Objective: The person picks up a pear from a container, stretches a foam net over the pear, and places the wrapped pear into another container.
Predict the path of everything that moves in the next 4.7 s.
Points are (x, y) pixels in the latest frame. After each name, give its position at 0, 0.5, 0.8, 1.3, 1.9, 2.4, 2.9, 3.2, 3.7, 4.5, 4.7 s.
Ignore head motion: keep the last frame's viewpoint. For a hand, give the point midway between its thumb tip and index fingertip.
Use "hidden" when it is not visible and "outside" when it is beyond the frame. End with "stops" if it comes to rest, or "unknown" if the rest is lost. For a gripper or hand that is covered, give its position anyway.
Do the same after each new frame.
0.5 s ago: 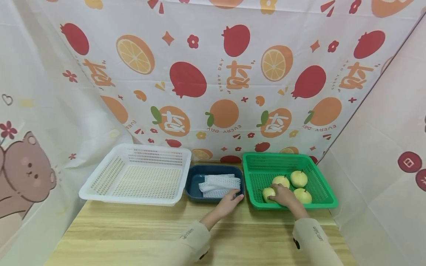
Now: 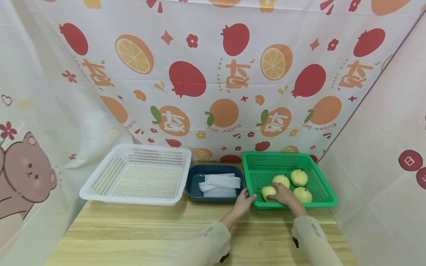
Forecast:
yellow pear: (270, 194) (268, 194) (268, 194) (268, 191) (268, 186) (266, 184) (257, 186) (251, 189) (236, 197) (223, 215) (221, 217)
left hand: (241, 192) (243, 194) (243, 195) (243, 194) (243, 195) (240, 195) (239, 187) (234, 187) (221, 194) (210, 211) (209, 214)
right hand: (257, 191) (255, 193) (255, 193) (255, 189) (254, 184) (253, 183) (246, 184) (239, 187) (225, 196) (212, 213) (210, 216)

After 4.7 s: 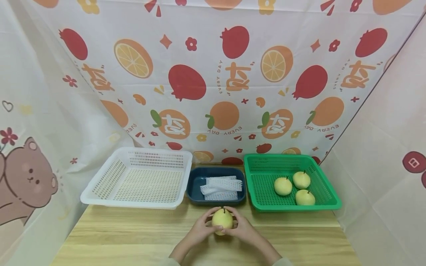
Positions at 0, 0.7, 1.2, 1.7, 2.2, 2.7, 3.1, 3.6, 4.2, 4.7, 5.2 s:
yellow pear: (222, 221) (219, 225) (218, 226) stops
white foam net sleeve: (224, 184) (224, 184) (224, 184) (224, 184) (224, 184) (224, 184) (224, 184) (222, 184) (220, 184) (219, 184) (221, 192)
left hand: (211, 217) (208, 224) (207, 226) (205, 227) (205, 228) (207, 227) stops
right hand: (211, 220) (206, 226) (205, 227) (204, 228) (204, 227) (212, 202) (214, 189) (219, 186) (218, 189) (217, 192) (218, 199)

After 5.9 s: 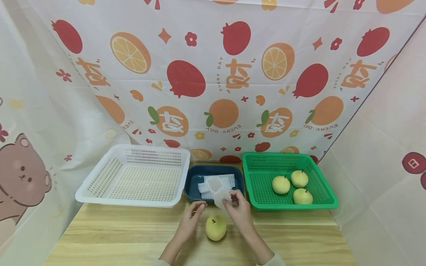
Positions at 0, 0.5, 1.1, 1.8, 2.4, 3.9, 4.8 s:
white foam net sleeve: (220, 194) (219, 195) (220, 197) (219, 206) (218, 214) (217, 229) (216, 230)
left hand: (194, 205) (201, 205) (201, 202) (201, 203) (199, 205) (196, 218) (194, 219)
right hand: (214, 200) (212, 201) (212, 203) (211, 203) (209, 207) (210, 216) (212, 217)

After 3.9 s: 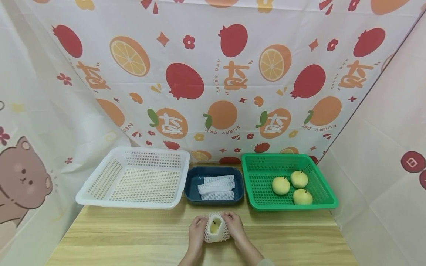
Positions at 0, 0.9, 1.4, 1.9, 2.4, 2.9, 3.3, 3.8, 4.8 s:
yellow pear: (216, 230) (216, 230) (216, 230) (216, 230) (216, 230) (217, 228) (218, 228) (217, 227) (215, 210)
white foam net sleeve: (217, 230) (216, 231) (216, 231) (216, 231) (217, 231) (218, 228) (219, 228) (217, 228) (215, 212)
left hand: (196, 219) (193, 220) (194, 222) (193, 221) (197, 218) (209, 227) (209, 228) (208, 228) (200, 209)

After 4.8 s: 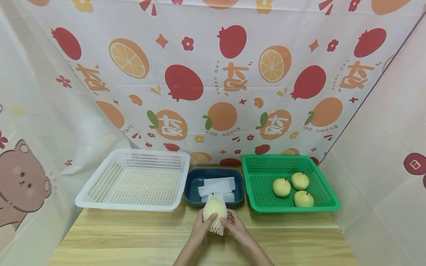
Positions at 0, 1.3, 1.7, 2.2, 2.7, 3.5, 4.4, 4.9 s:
yellow pear: (215, 212) (225, 197) (227, 194) (224, 198) (220, 200) (224, 205) (224, 211) (218, 206)
white foam net sleeve: (215, 214) (225, 199) (227, 197) (224, 201) (221, 202) (224, 206) (224, 212) (219, 208)
left hand: (200, 211) (205, 193) (205, 193) (211, 195) (207, 200) (210, 206) (212, 213) (204, 203)
right hand: (212, 214) (219, 194) (219, 190) (214, 193) (217, 193) (222, 197) (219, 201) (216, 200)

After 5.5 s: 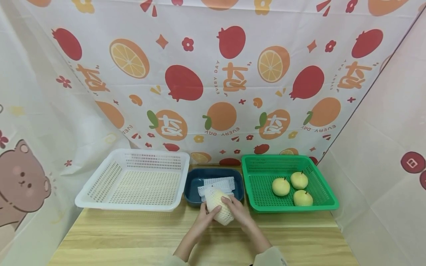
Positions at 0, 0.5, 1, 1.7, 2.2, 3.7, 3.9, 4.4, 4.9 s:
yellow pear: (218, 205) (209, 203) (190, 200) (160, 181) (171, 182) (170, 194) stops
white foam net sleeve: (219, 206) (209, 205) (189, 200) (158, 181) (171, 182) (170, 194) stops
left hand: (203, 204) (195, 203) (175, 199) (145, 181) (158, 183) (155, 193) (155, 193) (155, 189) (152, 178)
right hand: (211, 198) (201, 197) (186, 196) (166, 204) (168, 205) (168, 205) (168, 204) (171, 206) (182, 207)

